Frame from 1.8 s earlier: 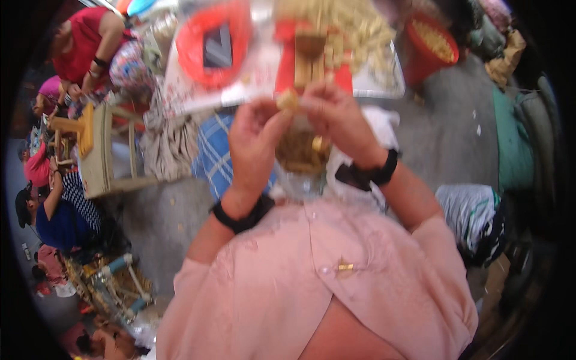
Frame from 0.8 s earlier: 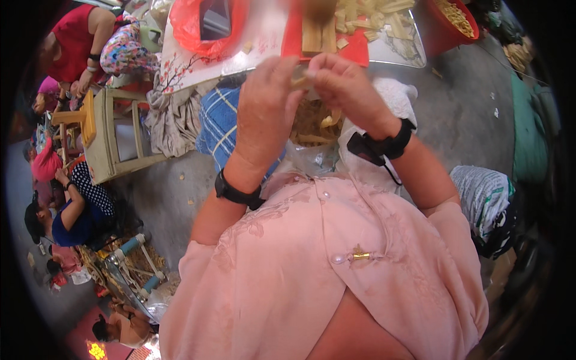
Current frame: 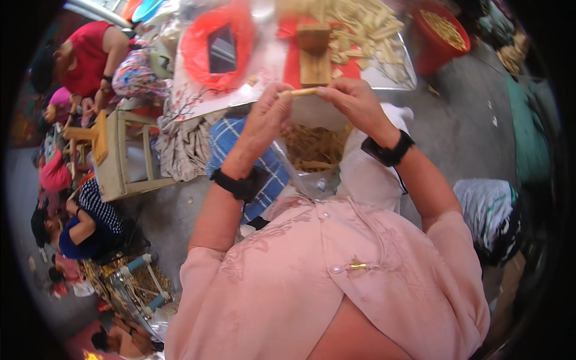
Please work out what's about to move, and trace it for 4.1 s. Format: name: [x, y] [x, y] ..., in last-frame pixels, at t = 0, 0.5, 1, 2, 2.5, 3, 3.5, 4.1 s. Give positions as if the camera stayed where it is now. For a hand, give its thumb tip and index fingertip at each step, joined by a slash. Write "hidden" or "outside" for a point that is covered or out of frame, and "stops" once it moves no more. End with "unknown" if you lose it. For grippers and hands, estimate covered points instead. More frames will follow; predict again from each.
long pale yellow tofu skin strip: [304, 92] [319, 62] [352, 92] [318, 112] [319, 103] [330, 90] [328, 64] [325, 54]
left hand: [293, 97]/[299, 96] [305, 64]/[303, 66] [290, 73]/[298, 72] [286, 104]/[297, 103] [305, 109]/[312, 102] [312, 98]/[312, 93] [314, 65]/[316, 62] [306, 61]/[310, 60]
right hand: [324, 91]/[328, 103] [333, 61]/[336, 72] [346, 72]/[346, 82] [308, 118]/[304, 122] [324, 97]/[319, 96] [333, 85]/[327, 88] [333, 60]/[329, 66] [324, 57]/[319, 62]

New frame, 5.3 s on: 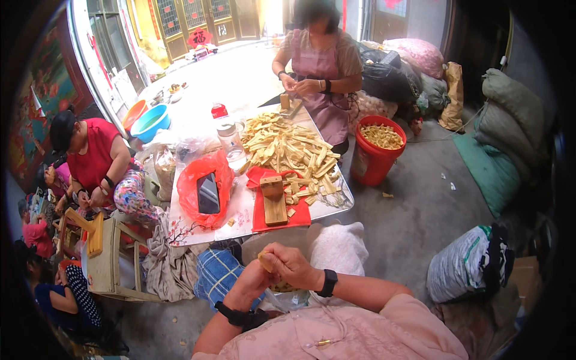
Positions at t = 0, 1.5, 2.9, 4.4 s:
long pale yellow tofu skin strip: [265, 261] [269, 236] [273, 209] [276, 248]
left hand: [274, 258]/[280, 258] [271, 244]/[269, 237] [265, 209]/[267, 210] [264, 244]/[266, 230]
right hand: [267, 256]/[266, 255] [279, 232]/[278, 238] [282, 207]/[286, 215] [275, 231]/[272, 242]

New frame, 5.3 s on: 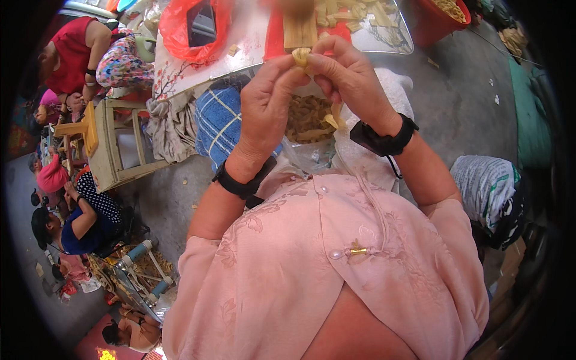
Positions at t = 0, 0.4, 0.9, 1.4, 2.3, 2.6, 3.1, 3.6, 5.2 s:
long pale yellow tofu skin strip: [301, 58] [313, 56] [307, 79] [299, 36] [273, 97] [299, 78] [298, 73] [293, 73] [300, 43]
left hand: [300, 72]/[302, 59] [284, 65]/[282, 51] [291, 79]/[301, 66] [288, 34]/[292, 35] [281, 68]/[305, 74] [303, 91]/[315, 90] [286, 68]/[291, 55] [290, 66]/[291, 61] [294, 45]/[297, 38]
right hand: [315, 56]/[308, 62] [346, 35]/[334, 48] [307, 80]/[313, 90] [312, 35]/[318, 45] [287, 92]/[277, 85] [297, 60]/[290, 61] [303, 64]/[295, 78] [307, 74]/[295, 80] [315, 37]/[319, 46]

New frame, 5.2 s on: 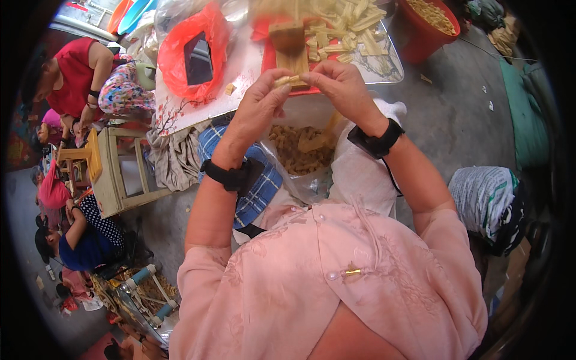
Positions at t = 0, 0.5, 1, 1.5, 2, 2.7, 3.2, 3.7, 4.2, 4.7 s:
long pale yellow tofu skin strip: [292, 81] [286, 63] [284, 101] [295, 111] [278, 116] [300, 103] [299, 113] [289, 80] [289, 66] [271, 120]
left hand: [286, 84]/[288, 75] [276, 66]/[277, 64] [288, 114]/[304, 119] [296, 131]/[306, 127] [273, 119]/[279, 106] [288, 109]/[287, 99] [288, 119]/[293, 101] [281, 81]/[285, 76] [277, 69]/[275, 67] [288, 115]/[304, 117]
right hand: [305, 76]/[310, 83] [300, 60]/[305, 69] [292, 108]/[288, 101] [289, 108]/[285, 105] [289, 121]/[287, 125] [322, 76]/[317, 91] [301, 109]/[303, 115] [306, 80]/[308, 90] [304, 60]/[311, 68] [281, 126]/[278, 117]

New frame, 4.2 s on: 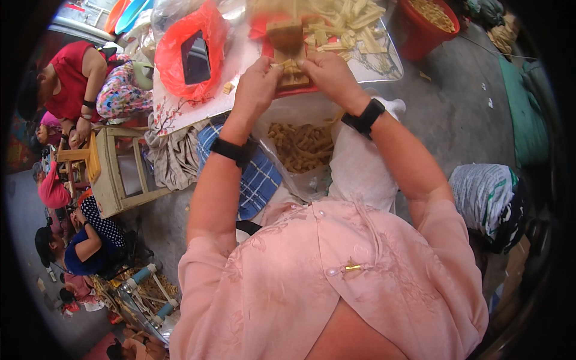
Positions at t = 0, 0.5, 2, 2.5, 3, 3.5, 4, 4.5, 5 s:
long pale yellow tofu skin strip: [289, 65] [271, 119] [290, 99] [297, 95] [289, 104] [291, 65] [307, 63] [267, 135] [292, 127]
left hand: [277, 68]/[275, 66] [289, 115]/[304, 116] [288, 110]/[294, 100] [281, 105]/[281, 93] [276, 100]/[280, 88] [278, 67]/[281, 66] [274, 87]/[271, 84] [269, 108]/[287, 107] [277, 121]/[282, 104]
right hand: [304, 59]/[311, 67] [281, 126]/[278, 116] [301, 97]/[296, 100] [318, 78]/[314, 88] [297, 111]/[303, 126] [307, 61]/[313, 72] [311, 66]/[318, 75] [280, 137]/[274, 133] [294, 108]/[289, 124]

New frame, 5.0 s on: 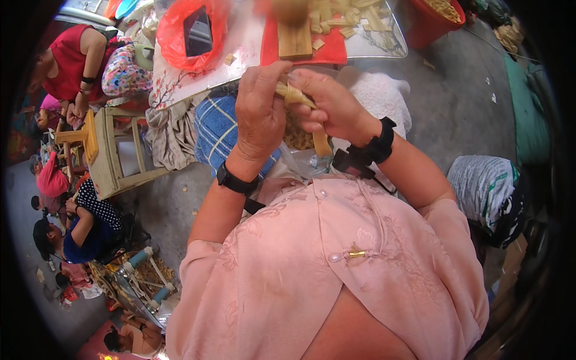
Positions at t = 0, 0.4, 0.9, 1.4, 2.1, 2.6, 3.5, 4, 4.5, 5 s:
long pale yellow tofu skin strip: [293, 94] [290, 77] [296, 68] [305, 89] [293, 43] [311, 41] [302, 81] [282, 93] [289, 77] [278, 79]
left hand: [278, 88]/[284, 71] [281, 82]/[290, 74] [277, 69]/[282, 63] [297, 89]/[304, 75] [279, 43]/[283, 44] [270, 52]/[276, 48] [284, 96]/[287, 92] [287, 96]/[297, 96] [273, 71]/[280, 57] [278, 70]/[283, 63]
right hand: [297, 75]/[291, 91] [300, 79]/[293, 75] [309, 78]/[304, 77] [308, 90]/[311, 99] [309, 42]/[314, 52] [313, 37]/[319, 49] [302, 72]/[295, 75] [280, 92]/[279, 93] [291, 58]/[280, 71] [297, 75]/[283, 79]

